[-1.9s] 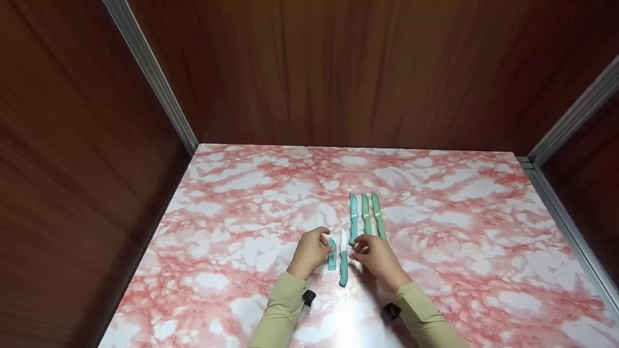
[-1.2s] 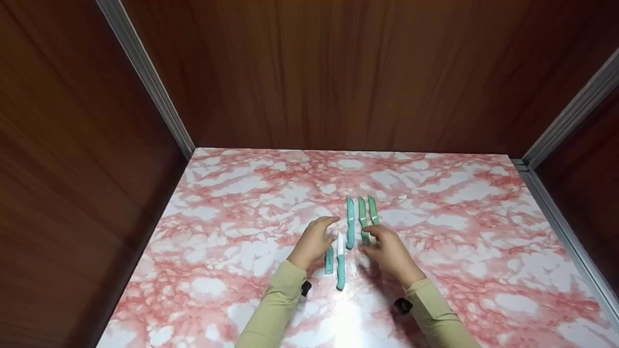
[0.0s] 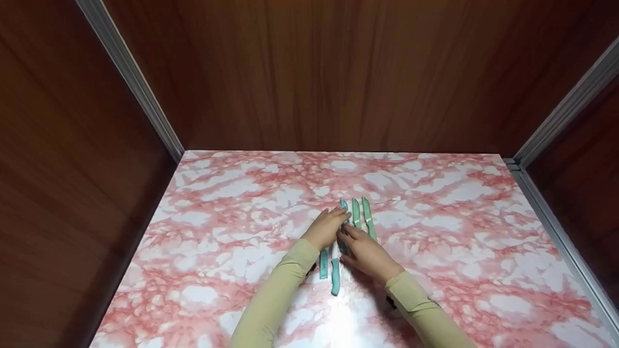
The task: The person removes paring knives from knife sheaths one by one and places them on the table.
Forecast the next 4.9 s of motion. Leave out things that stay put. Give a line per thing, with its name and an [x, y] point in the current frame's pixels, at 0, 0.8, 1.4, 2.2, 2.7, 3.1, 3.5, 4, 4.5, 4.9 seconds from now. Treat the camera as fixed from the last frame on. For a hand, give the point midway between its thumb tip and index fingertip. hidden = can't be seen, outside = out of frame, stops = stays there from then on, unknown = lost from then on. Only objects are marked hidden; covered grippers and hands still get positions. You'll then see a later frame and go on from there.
teal-handled paring knife with white blade: [342, 244] [342, 244] [342, 244] hidden hidden hidden hidden hidden hidden [379, 253]
teal knife sheath: [343, 207] [343, 207] [343, 207] [343, 207] [342, 206] [342, 205] [343, 203] [341, 207] [342, 215] [336, 219]
left hand: [348, 217] [349, 219] [349, 219] [348, 219] [353, 222] [351, 220] [353, 221] [358, 226] [364, 234] [366, 236]
right hand: [343, 241] [343, 240] [343, 239] [343, 239] [344, 239] [345, 239] [349, 242] [363, 250] [373, 260] [382, 260]

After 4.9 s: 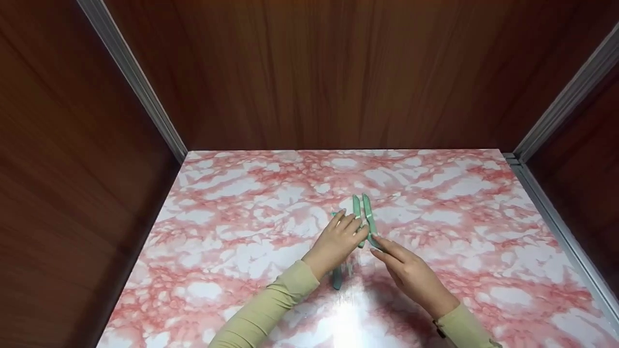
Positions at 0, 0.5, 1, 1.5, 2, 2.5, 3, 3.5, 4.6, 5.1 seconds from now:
teal-handled paring knife with white blade: [375, 242] [384, 247] [384, 248] [381, 247] [379, 250] [379, 252] stops
teal knife sheath: [337, 215] [368, 243] [371, 246] [374, 247] [374, 252] [373, 252] [373, 254] [372, 255] [370, 256] hidden
left hand: [366, 230] [372, 239] [373, 242] [377, 243] [381, 244] [379, 245] stops
right hand: [381, 253] [397, 252] [399, 249] [394, 246] [388, 248] stops

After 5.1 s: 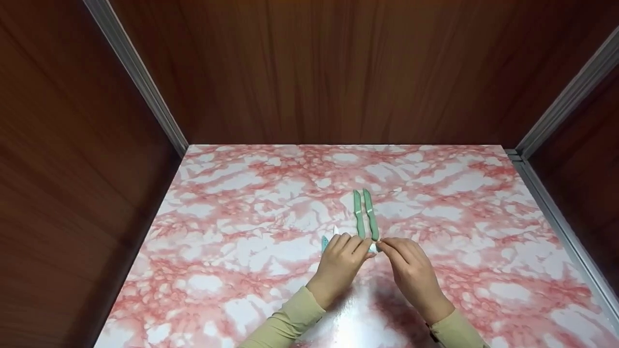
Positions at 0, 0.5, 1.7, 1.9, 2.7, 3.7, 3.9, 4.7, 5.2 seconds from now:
teal-handled paring knife with white blade: [375, 248] [378, 247] [381, 244] [382, 244] [383, 246] [382, 247] [383, 247] [387, 247] [389, 246]
teal knife sheath: hidden hidden [366, 245] [365, 245] [362, 246] [358, 247] [358, 247] [349, 245] [343, 242]
left hand: [378, 244] [376, 243] [375, 240] [375, 240] [372, 242] [369, 243] [368, 243] [359, 241] [353, 240]

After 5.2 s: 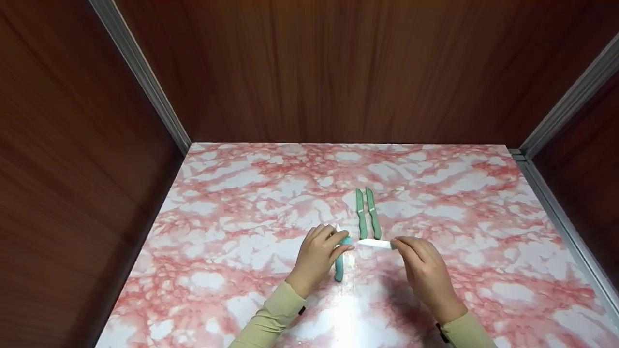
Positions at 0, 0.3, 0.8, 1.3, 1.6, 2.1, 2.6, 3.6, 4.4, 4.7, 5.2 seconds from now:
teal-handled paring knife with white blade: [392, 245] [392, 245] [390, 247] [388, 255] [385, 256] [381, 259] [376, 255] [356, 254] [330, 256] [322, 252] [316, 255]
teal knife sheath: [345, 241] [347, 242] [349, 245] [350, 252] [352, 253] [351, 263] [349, 258] [322, 253] [301, 254] [302, 253] [304, 250]
left hand: [355, 239] [357, 239] [356, 239] [356, 248] [358, 252] [360, 259] [362, 257] [327, 244] [306, 244] stops
right hand: [400, 242] [400, 244] [397, 247] [390, 251] [389, 252] [384, 254] [377, 250] [357, 249] [332, 246] [324, 241] [318, 242]

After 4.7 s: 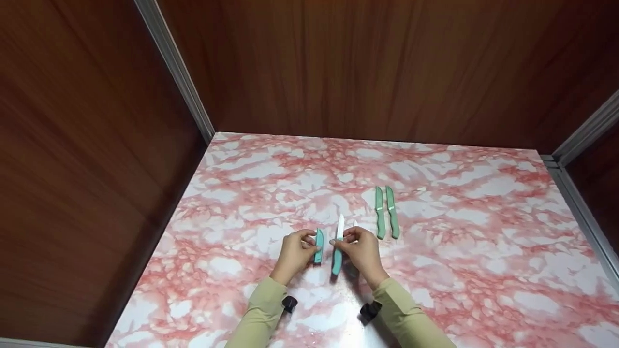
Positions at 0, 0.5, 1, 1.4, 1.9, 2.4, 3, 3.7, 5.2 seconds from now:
teal-handled paring knife with white blade: [339, 246] [333, 249] [331, 248] [329, 248] [328, 249] [325, 248] [327, 249] [328, 250] [332, 264]
left hand: [324, 237] [326, 235] [326, 236] [323, 236] [322, 237] [320, 237] [317, 237] [319, 237] [339, 235]
right hand: [341, 236] [336, 236] [333, 238] [333, 237] [332, 238] [332, 238] [333, 238] [335, 237] [363, 235]

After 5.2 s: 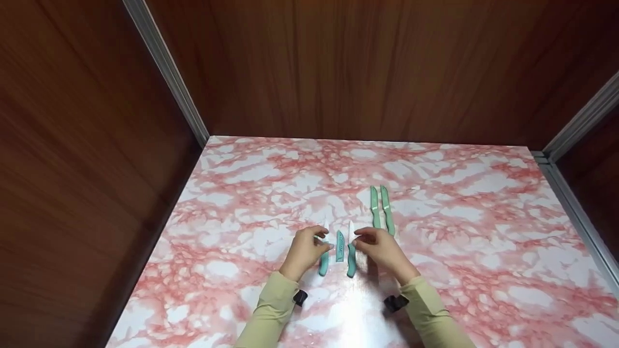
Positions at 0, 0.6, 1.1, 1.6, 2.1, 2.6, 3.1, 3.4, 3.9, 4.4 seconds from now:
left hand: [335, 235] [349, 230] [368, 220] [377, 211] [380, 205] [382, 204] [382, 208] stops
right hand: [359, 235] [374, 235] [380, 234] [380, 230] [379, 226] [377, 226] stops

